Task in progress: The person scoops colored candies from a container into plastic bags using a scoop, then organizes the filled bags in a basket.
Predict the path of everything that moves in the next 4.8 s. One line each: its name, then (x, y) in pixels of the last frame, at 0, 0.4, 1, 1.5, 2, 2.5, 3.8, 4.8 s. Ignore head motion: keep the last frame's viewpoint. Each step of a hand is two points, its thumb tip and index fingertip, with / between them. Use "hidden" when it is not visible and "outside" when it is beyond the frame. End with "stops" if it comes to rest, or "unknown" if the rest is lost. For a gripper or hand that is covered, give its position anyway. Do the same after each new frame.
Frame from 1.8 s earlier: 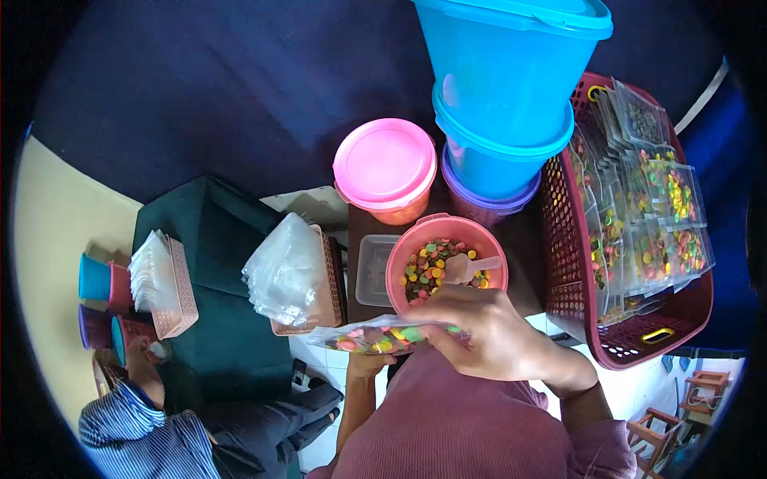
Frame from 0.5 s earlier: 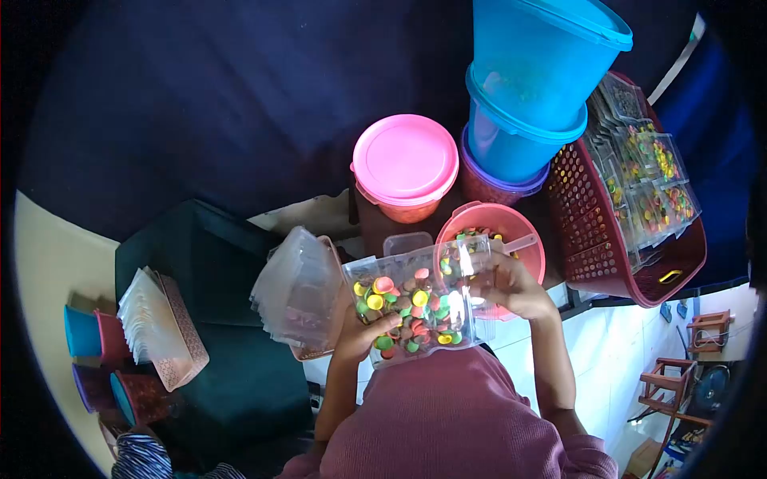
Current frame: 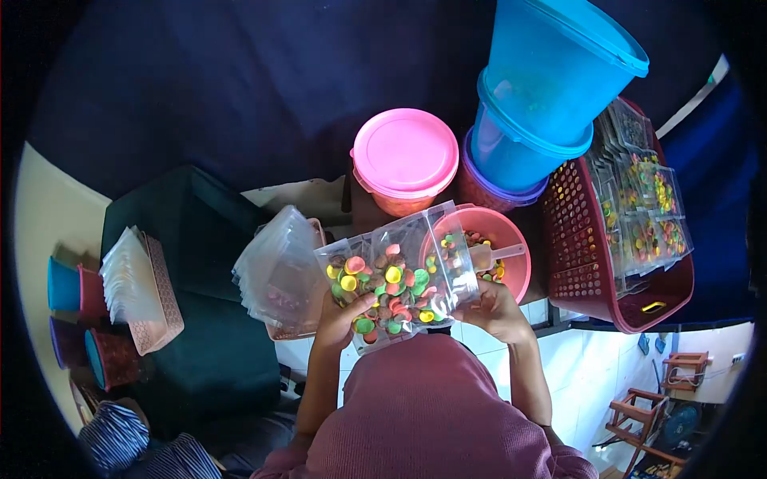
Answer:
clear zip bag filled with colored candies: (395, 281) (401, 295) (409, 310) (417, 315) (423, 311) (425, 314) (429, 321) (427, 326)
left hand: (374, 297)/(367, 274) (378, 310)/(369, 288) (392, 332)/(383, 307) (406, 337)/(393, 310) (413, 339)/(403, 306) (419, 334)/(409, 306) (414, 339)/(408, 303) (414, 343)/(407, 307)
right hand: (457, 317)/(453, 298) (458, 323)/(454, 317) (461, 319)/(453, 293) (467, 319)/(458, 300) (468, 301)/(463, 274) (475, 269)/(472, 265) (484, 280)/(481, 276) (481, 284)/(480, 278)

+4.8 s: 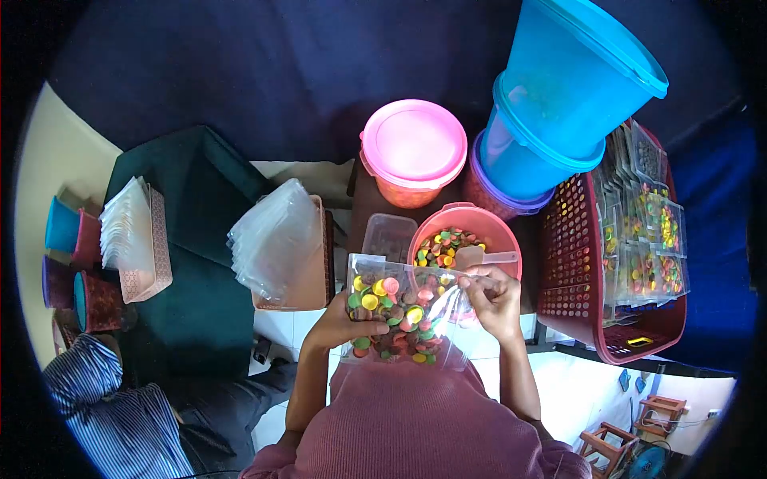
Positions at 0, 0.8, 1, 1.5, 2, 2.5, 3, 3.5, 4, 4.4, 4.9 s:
clear zip bag filled with colored candies: (403, 314) (400, 316) (398, 316) (399, 313) (396, 288) (402, 259) (479, 270) (488, 285) (500, 329) (517, 343) (541, 311)
left hand: (387, 329)/(387, 292) (386, 331)/(385, 291) (384, 331)/(383, 290) (384, 329)/(384, 287) (373, 308)/(372, 290) (378, 284)/(373, 266) (342, 269)/(343, 254) (356, 248)/(364, 239) (461, 334)/(474, 300) (501, 354)/(502, 316) (521, 338)/(519, 307)
right hand: (465, 282)/(464, 275) (462, 291)/(463, 282) (460, 288)/(460, 279) (458, 286)/(466, 293) (441, 306)/(437, 290) (407, 292)/(417, 260) (517, 290)/(516, 256) (510, 306)/(513, 298) (517, 350)/(525, 328) (530, 391)/(531, 368) (583, 400)/(584, 374)

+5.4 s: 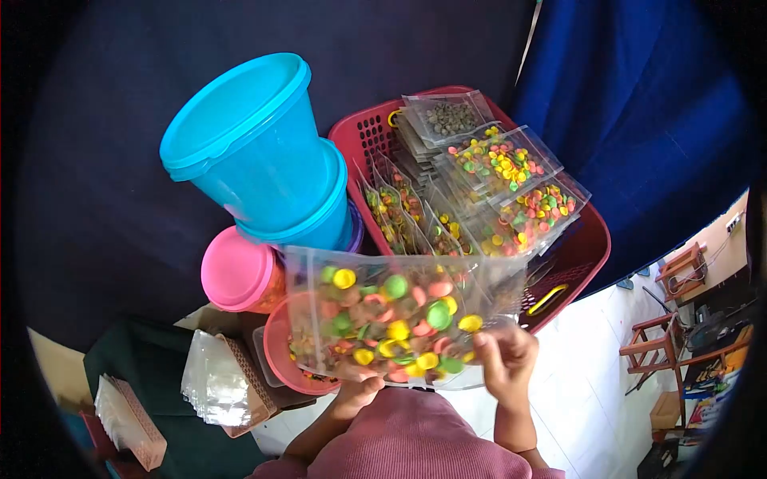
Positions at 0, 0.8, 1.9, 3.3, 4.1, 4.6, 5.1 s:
clear zip bag filled with colored candies: (398, 317) (368, 300) (421, 280) (425, 286) (434, 285) (435, 277) (434, 266)
left hand: (375, 377)/(358, 326) (327, 302)/(320, 282) (420, 255)/(396, 237) (412, 257)/(390, 232) (429, 237)/(398, 219) (418, 230)/(400, 207) (447, 291)/(439, 272)
right hand: (478, 337)/(477, 342) (529, 301)/(526, 281) (527, 286)/(515, 267) (530, 302)/(512, 281) (521, 277)/(509, 266) (466, 270)/(436, 277) (447, 236)/(436, 237)

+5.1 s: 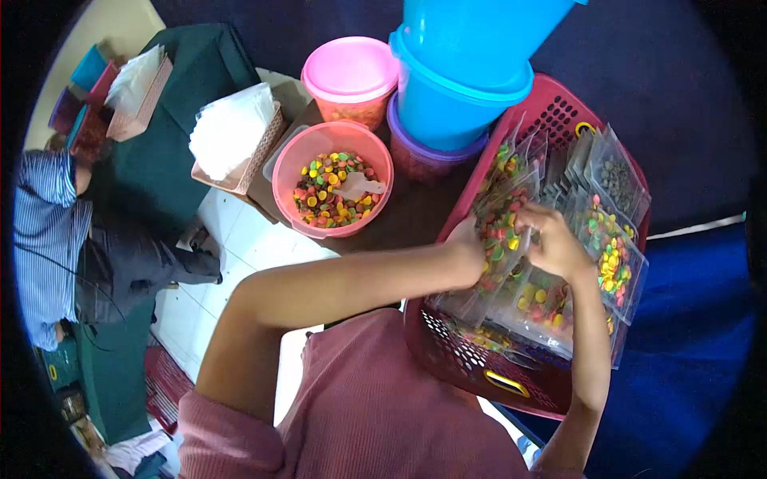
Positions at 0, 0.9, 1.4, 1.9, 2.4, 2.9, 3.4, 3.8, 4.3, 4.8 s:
clear zip bag filled with colored candies: (494, 244) (480, 239) (491, 240) (492, 241) (492, 243) (487, 240) (471, 246) (467, 267) (467, 260) (461, 267)
left hand: (475, 274)/(488, 254) (442, 326)/(435, 310) (426, 247)/(436, 249) (460, 213)/(471, 219) (471, 229)/(481, 235) (455, 248)/(471, 250) (449, 238)/(456, 253) (403, 303)/(411, 289) (447, 343)/(487, 316) (312, 330)/(336, 299)
right hand: (531, 239)/(524, 229) (510, 206)/(510, 201) (528, 206)/(525, 203) (527, 210)/(524, 204) (531, 205)/(530, 204) (528, 205)/(528, 202) (504, 206)/(497, 195) (482, 245)/(478, 243) (484, 272)/(478, 271) (477, 289)/(472, 284)

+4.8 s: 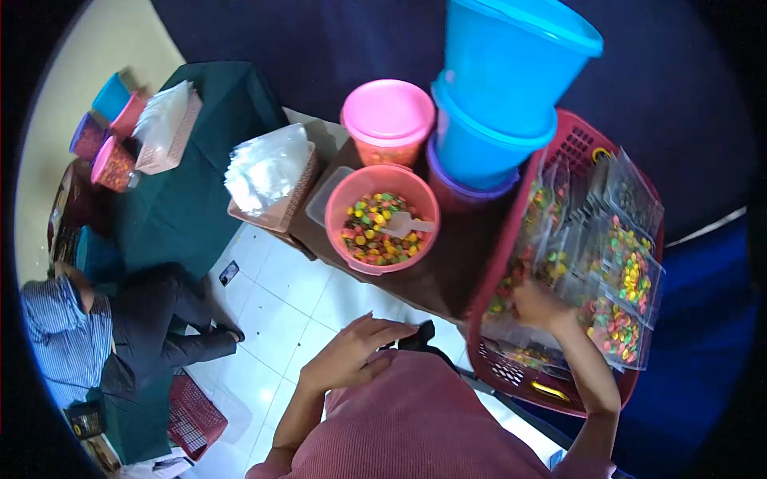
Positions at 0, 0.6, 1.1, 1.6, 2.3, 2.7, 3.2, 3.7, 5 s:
empty clear zip bag: hidden hidden hidden hidden (251, 171) (230, 158) (194, 182) (208, 179) (266, 228)
left hand: (387, 358)/(411, 330) (245, 352)/(246, 328) (222, 303)/(216, 281) (201, 238)/(202, 236) (187, 189)/(192, 181) (194, 170)/(200, 157) (190, 157)/(203, 153) (195, 177)/(198, 179) (249, 266)/(271, 238)
right hand: (521, 311)/(516, 307) (426, 306)/(421, 295) (223, 308)/(216, 298) (250, 170)/(249, 161) (257, 178)/(253, 171) (241, 161)/(243, 160) (215, 170)/(217, 166) (214, 183)/(225, 177) (265, 256)/(279, 233)

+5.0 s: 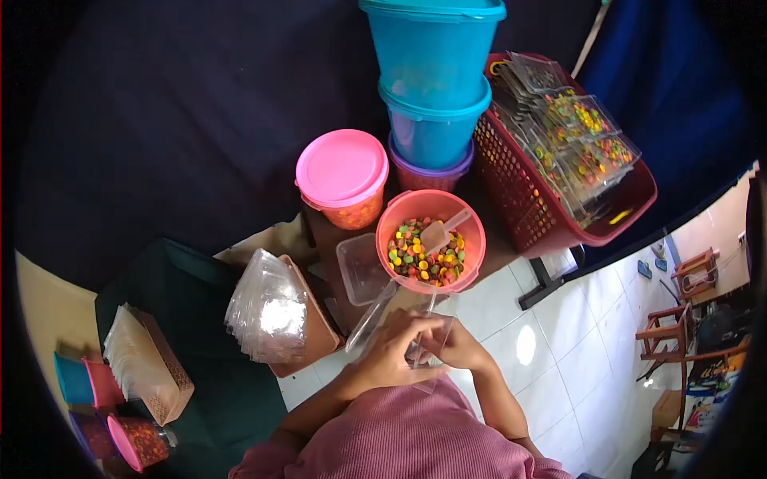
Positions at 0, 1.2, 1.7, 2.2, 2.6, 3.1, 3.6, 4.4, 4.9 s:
empty clear zip bag: (404, 329) (368, 255) (399, 244) (396, 249) (402, 250) (388, 254) (395, 239) (409, 230) (411, 231)
translucent white plastic scoop: (440, 234) (440, 234) (440, 234) (440, 234) (440, 234) (439, 234) (471, 208) (441, 244) (417, 249)
left hand: (441, 362)/(437, 322) (398, 297)/(343, 223) (414, 287)/(355, 219) (430, 279)/(386, 235) (422, 266)/(398, 243) (406, 268)/(379, 247) (418, 262)/(399, 230) (447, 261)/(439, 226) (358, 239)/(311, 233)
right hand: (422, 350)/(408, 324) (364, 260)/(376, 249) (410, 238)/(399, 232) (413, 250)/(396, 233) (423, 241)/(405, 231) (450, 228)/(446, 217) (501, 200)/(489, 186) (465, 235)/(461, 230) (463, 233)/(459, 228)

